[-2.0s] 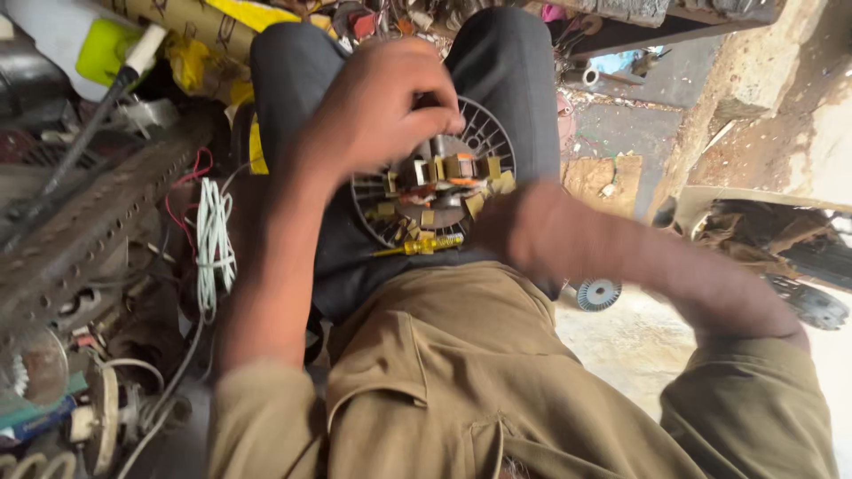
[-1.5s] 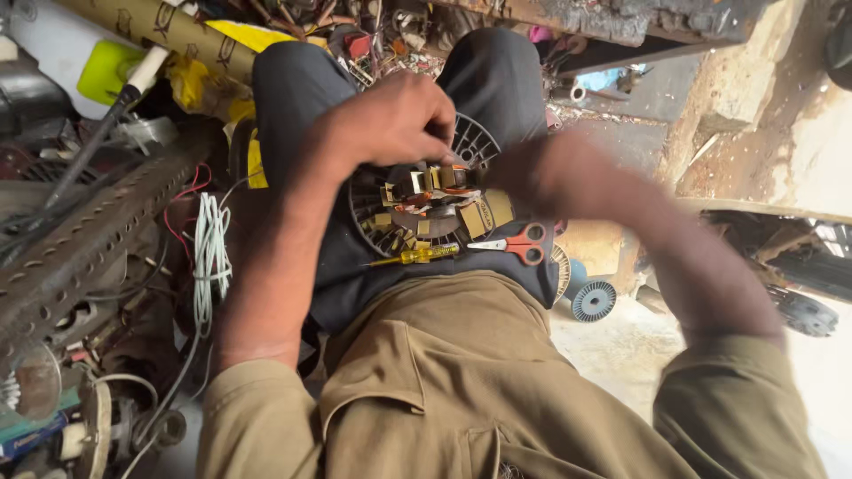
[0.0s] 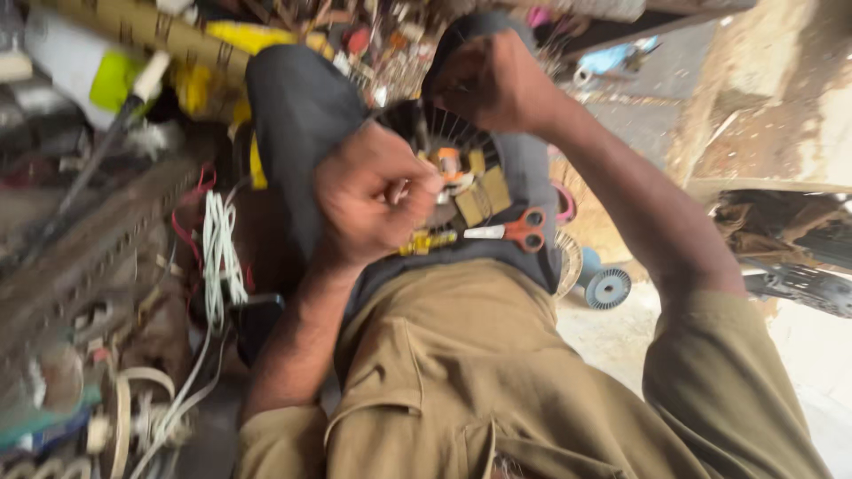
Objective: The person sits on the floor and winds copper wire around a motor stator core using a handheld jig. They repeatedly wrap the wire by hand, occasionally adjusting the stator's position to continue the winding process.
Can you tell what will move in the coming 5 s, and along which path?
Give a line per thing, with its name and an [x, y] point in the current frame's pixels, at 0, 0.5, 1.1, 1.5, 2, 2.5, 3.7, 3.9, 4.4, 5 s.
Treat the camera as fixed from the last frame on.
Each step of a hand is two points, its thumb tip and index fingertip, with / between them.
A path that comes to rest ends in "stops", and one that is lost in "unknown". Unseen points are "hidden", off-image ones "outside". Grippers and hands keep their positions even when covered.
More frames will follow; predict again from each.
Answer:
motor stator with shaft: [442, 170] [442, 170] [424, 175] [449, 174] [449, 174] [431, 173] [442, 168] [430, 175] [441, 173] [439, 178]
thin copper wire: hidden hidden hidden hidden [469, 32] [453, 58] [452, 15] hidden hidden hidden
left hand: [424, 173]/[412, 172] [469, 221]/[463, 209] [463, 128]/[452, 109] [453, 152]/[434, 143] [412, 184]/[404, 184] [429, 230]/[431, 212] [420, 194]/[411, 192] [472, 118]/[456, 107] [441, 129]/[429, 121] [466, 114]/[440, 112]
right hand: [436, 102]/[429, 89] [506, 127]/[511, 114] [498, 205]/[475, 197] [464, 95]/[467, 88] [449, 114]/[445, 105] [446, 148]/[461, 142] [438, 118]/[434, 110] [511, 119]/[491, 117] [491, 57]/[485, 48] [499, 94]/[501, 90]

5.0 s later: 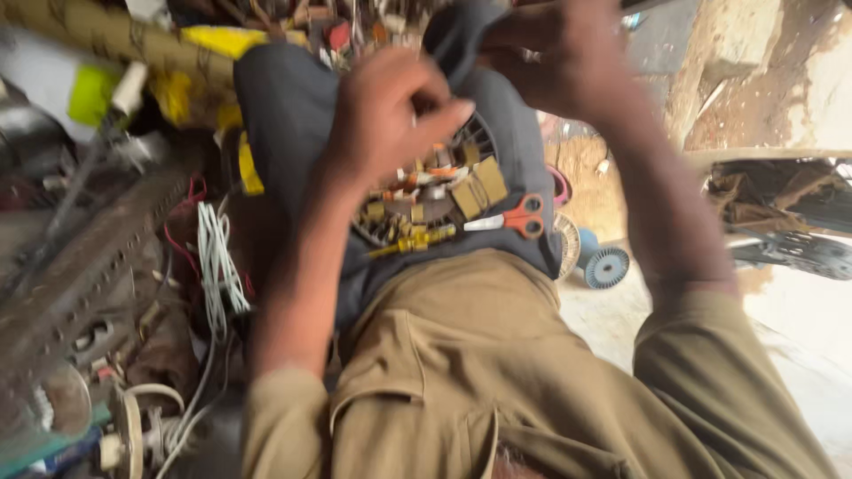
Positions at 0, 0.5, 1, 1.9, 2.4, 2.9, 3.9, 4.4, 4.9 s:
thin copper wire: hidden hidden [436, 33] hidden hidden hidden hidden hidden [438, 58]
left hand: [454, 108]/[427, 107] [410, 154]/[397, 149] [410, 185]/[398, 196] [445, 121]/[434, 109] [442, 129]/[431, 116] [449, 123]/[434, 106] [414, 154]/[400, 150] [424, 181]/[409, 194] [442, 203]/[441, 195]
right hand: [485, 85]/[487, 80] [445, 93]/[440, 82] [438, 113]/[428, 109] [493, 229]/[481, 221] [491, 201]/[487, 190] [486, 114]/[487, 108] [451, 75]/[440, 66] [422, 110]/[415, 101] [451, 154]/[443, 155]

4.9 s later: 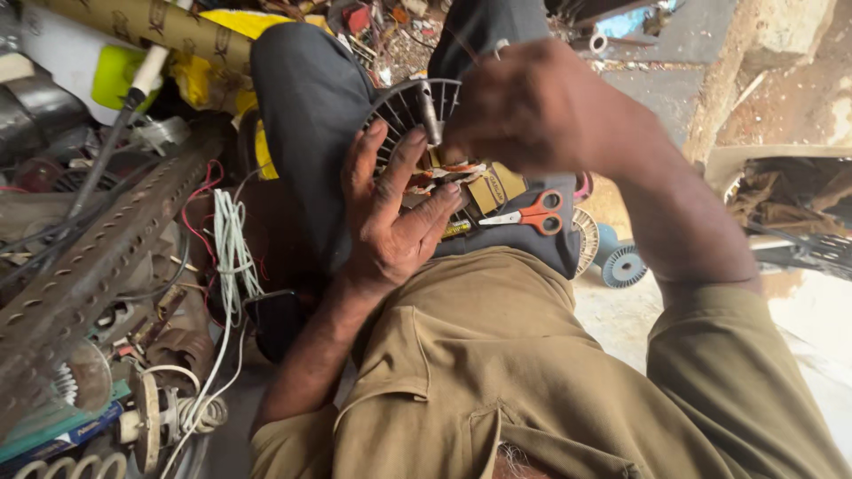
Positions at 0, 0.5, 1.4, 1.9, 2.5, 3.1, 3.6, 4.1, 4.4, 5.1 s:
thin copper wire: [461, 45] hidden hidden hidden hidden [456, 80] [458, 48] [461, 17] outside hidden
white wire guide tube: [502, 49] hidden hidden [569, 97] [533, 91] [498, 86] hidden hidden hidden hidden
left hand: [459, 198]/[458, 190] [461, 97]/[429, 85] [460, 109]/[449, 92] [461, 201]/[454, 181] [447, 97]/[425, 97] [450, 225]/[448, 218] [445, 123]/[430, 120] [479, 101]/[474, 85] [425, 169]/[419, 171] [476, 105]/[463, 93]
right hand: [470, 147]/[462, 148] [517, 17]/[528, 15] [520, 101]/[498, 100] [520, 193]/[513, 174] [564, 48]/[552, 41] [449, 178]/[471, 156] [508, 247]/[498, 233] [526, 198]/[523, 188] [461, 95]/[454, 79] [500, 42]/[503, 38]

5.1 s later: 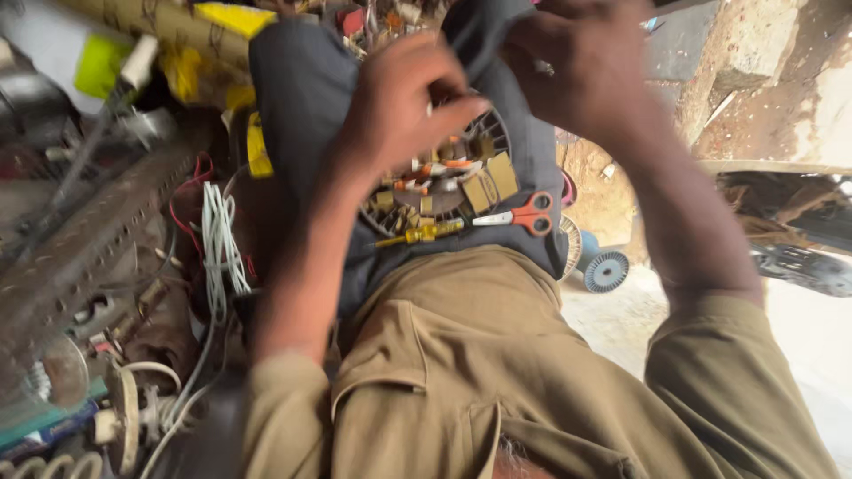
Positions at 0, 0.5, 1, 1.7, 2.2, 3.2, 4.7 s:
thin copper wire: hidden hidden [459, 14] [470, 56] [469, 50] [466, 39] [494, 61]
white wire guide tube: hidden hidden hidden [520, 123] [520, 106] [520, 67] hidden
left hand: [474, 109]/[462, 97] [430, 138]/[418, 135] [436, 182]/[417, 195] [451, 104]/[438, 96] [466, 105]/[445, 96] [437, 213]/[442, 196] [443, 71]/[445, 65]
right hand: [497, 50]/[501, 46] [467, 49]/[457, 45] [460, 106]/[437, 91] [501, 188]/[493, 182] [492, 68]/[496, 59] [503, 168]/[493, 159] [495, 145]/[482, 143]

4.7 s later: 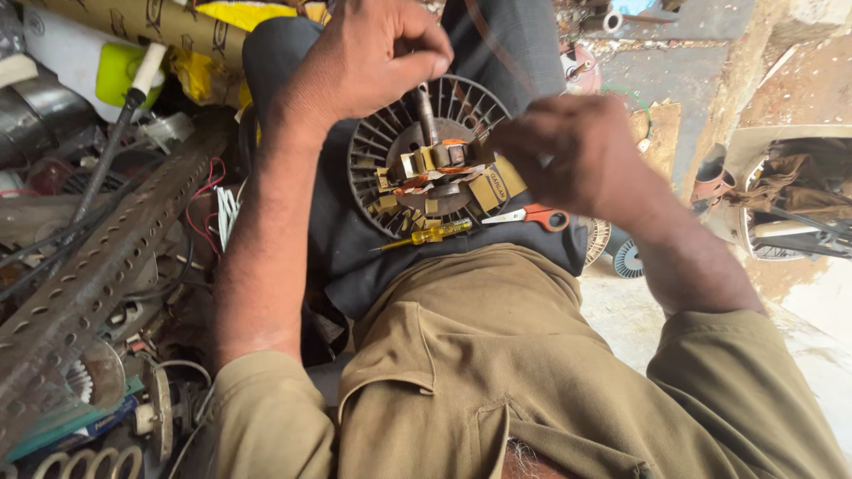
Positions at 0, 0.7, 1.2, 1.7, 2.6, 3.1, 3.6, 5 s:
white wire guide tube: hidden [517, 39] [600, 66] hidden hidden hidden [469, 32] hidden
left hand: [446, 61]/[448, 54] [452, 218]/[451, 201] [446, 184]/[438, 168] [419, 107]/[396, 71] [454, 107]/[433, 101] [438, 184]/[424, 182] [438, 201]/[436, 188] [425, 168]/[407, 173]
right hand: [503, 141]/[488, 141] [461, 162]/[446, 148] [532, 138]/[533, 127] [521, 71]/[511, 41] [492, 71]/[500, 65] [442, 100]/[434, 95] [462, 153]/[438, 139] [457, 47]/[451, 41]

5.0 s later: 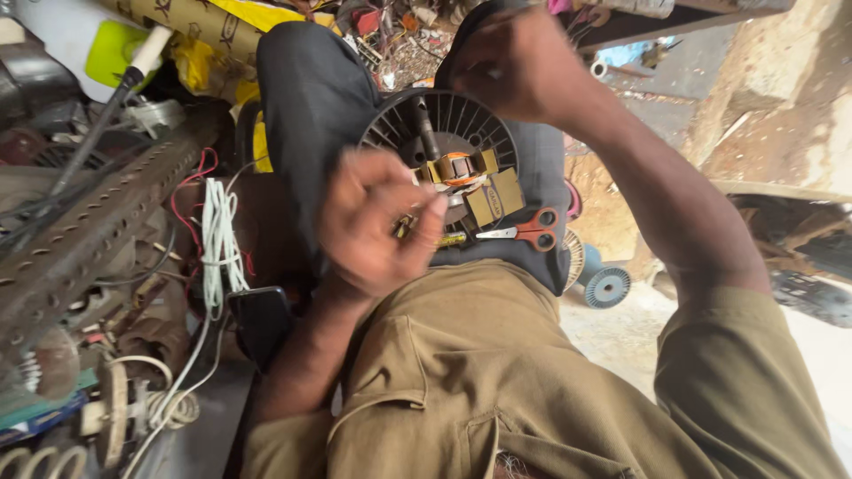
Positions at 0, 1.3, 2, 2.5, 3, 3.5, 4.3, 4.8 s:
motor stator with shaft: [449, 173] [441, 179] [431, 177] [431, 176] [429, 179] [433, 183] [439, 174] [439, 174]
thin copper wire: hidden hidden [461, 77] [501, 48] hidden hidden [471, 89] [464, 83]
left hand: [430, 186]/[413, 188] [462, 131]/[443, 120] [455, 134]/[441, 119] [469, 125]/[446, 111] [465, 146]/[445, 128] [460, 121]/[437, 115] [449, 197]/[442, 188] [456, 163]/[446, 150]
right hand: [468, 79]/[463, 74] [493, 103]/[495, 97] [506, 208]/[478, 198] [515, 189]/[503, 171] [506, 143]/[483, 133] [490, 102]/[491, 83] [487, 224]/[463, 210] [490, 222]/[480, 216]

